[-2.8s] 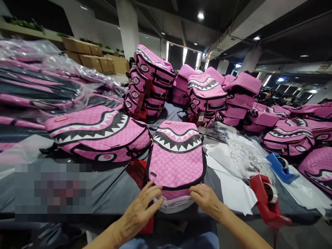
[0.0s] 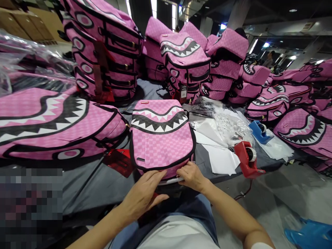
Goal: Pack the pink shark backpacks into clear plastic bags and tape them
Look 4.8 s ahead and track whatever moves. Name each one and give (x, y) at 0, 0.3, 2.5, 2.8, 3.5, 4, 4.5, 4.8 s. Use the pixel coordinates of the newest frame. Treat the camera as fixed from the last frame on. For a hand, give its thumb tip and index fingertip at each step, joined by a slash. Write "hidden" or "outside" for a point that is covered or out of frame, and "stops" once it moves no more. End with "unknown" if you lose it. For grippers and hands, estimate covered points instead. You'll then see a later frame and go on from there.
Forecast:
white handle wrapping paper: (171, 181) (180, 180) hidden (182, 177) stops
piece of clear tape: hidden hidden (262, 181) (222, 185) (183, 192) (181, 192) stops
left hand: (164, 186)/(168, 173) (180, 182)/(180, 185) unknown
right hand: (177, 177)/(177, 176) (177, 178)/(177, 176) (263, 181)/(262, 188) (226, 184)/(219, 188) (182, 190)/(180, 194) (182, 194)/(178, 195) (184, 191)/(182, 198) (182, 191)/(181, 198)

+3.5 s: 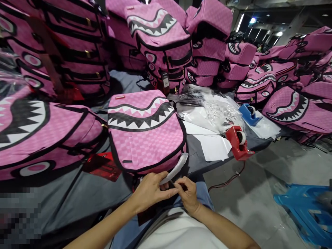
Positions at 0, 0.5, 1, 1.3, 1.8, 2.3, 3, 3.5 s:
left hand: (177, 189)/(166, 188) (177, 193)/(166, 188) (175, 193)/(165, 189) (174, 192)/(166, 189) (171, 176)/(167, 188) (171, 175)/(165, 190) (170, 175)/(172, 177) (167, 175)/(170, 166)
right hand: (175, 184)/(174, 188) (176, 187)/(173, 189) (176, 185)/(176, 191) (174, 185)/(175, 191) (175, 182)/(175, 187) (175, 182)/(175, 185) (161, 173)/(165, 175) (172, 179)/(171, 180)

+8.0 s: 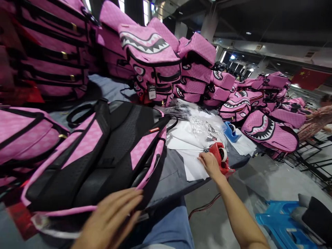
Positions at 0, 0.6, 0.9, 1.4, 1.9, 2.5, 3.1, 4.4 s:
pink shark backpack: (101, 158) (108, 156) stops
white handle wrapping paper: (54, 231) (54, 231) (54, 231) outside outside (44, 240) (0, 248) (53, 247)
translucent white wrapping sheet: (195, 166) (176, 196) (165, 216) (185, 207) (142, 241) (141, 233) (162, 222) (141, 220)
left hand: (130, 211)/(139, 198) (174, 197)/(176, 195) (145, 218)/(150, 217) (116, 225)/(124, 211) (117, 207)/(118, 214) (114, 223)/(119, 212) (96, 224)/(100, 217) (128, 225)/(132, 221)
right hand: (197, 158)/(198, 161) (184, 188)/(181, 183) (164, 191)/(160, 195) (174, 195)/(170, 193) (136, 225)/(128, 206) (134, 211)/(122, 201) (159, 194)/(155, 198) (120, 209)/(127, 206)

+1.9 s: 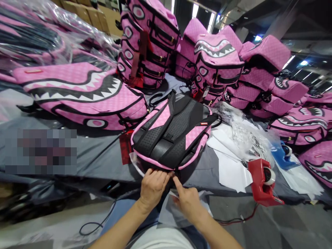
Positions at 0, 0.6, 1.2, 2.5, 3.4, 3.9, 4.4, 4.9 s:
white handle wrapping paper: (137, 167) (141, 169) (128, 161) (141, 176) stops
translucent white wrapping sheet: (174, 211) (174, 204) (194, 206) (180, 194) (183, 197) (166, 202) (173, 187) (173, 197)
left hand: (169, 173)/(166, 179) (164, 183)/(169, 177) (157, 177)/(159, 174) (172, 191)/(173, 190) (169, 172)/(169, 172) (164, 176)/(165, 176) (167, 174)/(166, 172) (168, 176)/(167, 176)
right hand: (171, 196)/(171, 177) (173, 183)/(168, 171) (197, 181)/(192, 183) (170, 176)/(173, 177) (178, 166)/(178, 170) (164, 178)/(163, 177) (170, 178)/(169, 172) (172, 171)/(170, 177)

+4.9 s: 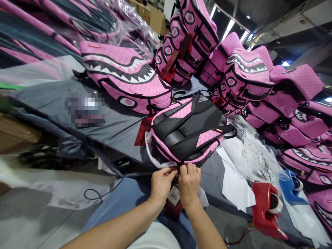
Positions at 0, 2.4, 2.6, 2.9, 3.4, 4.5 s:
translucent white wrapping sheet: (179, 192) hidden (187, 190) (181, 188) (181, 182) (181, 182)
piece of clear tape: hidden outside (248, 224) (189, 177) (183, 173) hidden
right hand: (183, 166)/(180, 172) (290, 242)/outside (252, 217)/(250, 231) (189, 182)/(186, 187) (187, 169)/(186, 174) (186, 175)/(184, 173)

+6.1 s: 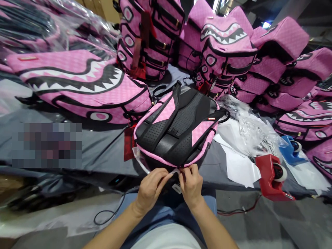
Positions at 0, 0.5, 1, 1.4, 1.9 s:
pink shark backpack: (176, 128) (176, 128) (178, 129) (186, 138) (193, 145)
white handle wrapping paper: (143, 165) (139, 158) (140, 158) (155, 178) hidden
left hand: (169, 175)/(170, 177) (168, 168)/(166, 173) (166, 178)/(172, 176) (188, 191)/(189, 197) (189, 197)/(176, 201)
right hand: (184, 171)/(180, 172) (175, 174)/(171, 169) (175, 178)/(168, 176) (195, 191)/(187, 189) (220, 189)/(212, 183)

